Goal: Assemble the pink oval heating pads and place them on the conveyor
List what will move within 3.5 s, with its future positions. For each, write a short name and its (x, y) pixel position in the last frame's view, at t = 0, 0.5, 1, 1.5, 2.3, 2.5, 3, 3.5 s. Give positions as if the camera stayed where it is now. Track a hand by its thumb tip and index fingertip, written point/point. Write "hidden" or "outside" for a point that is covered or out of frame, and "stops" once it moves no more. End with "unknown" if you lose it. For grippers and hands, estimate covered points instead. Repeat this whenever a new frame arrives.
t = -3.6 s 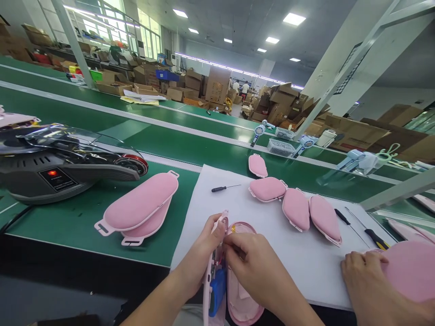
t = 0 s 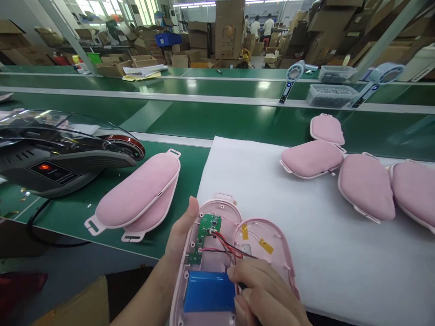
open pink heating pad with blue battery and wiring: (235, 267) (236, 268) (238, 288) (232, 268) (228, 270) (228, 267) (220, 265) (217, 266)
left hand: (200, 198)/(243, 211) (194, 195)/(236, 198) (192, 206)/(241, 209) (221, 234)/(213, 183) (201, 239)/(216, 194) (197, 236)/(216, 196) (192, 234)/(209, 200) (203, 239)/(202, 193)

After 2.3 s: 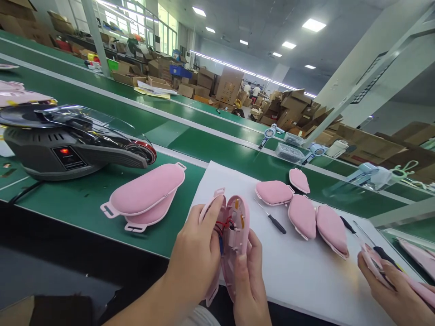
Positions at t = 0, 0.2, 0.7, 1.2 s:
open pink heating pad with blue battery and wiring: (224, 243) (223, 243) (217, 245) (215, 244)
left hand: (207, 225)/(224, 195) (202, 225)/(220, 199) (199, 223)/(214, 202) (210, 224)/(211, 195)
right hand: (245, 249)/(240, 226) (238, 260)/(238, 229) (225, 253)/(226, 227) (231, 250)/(227, 221)

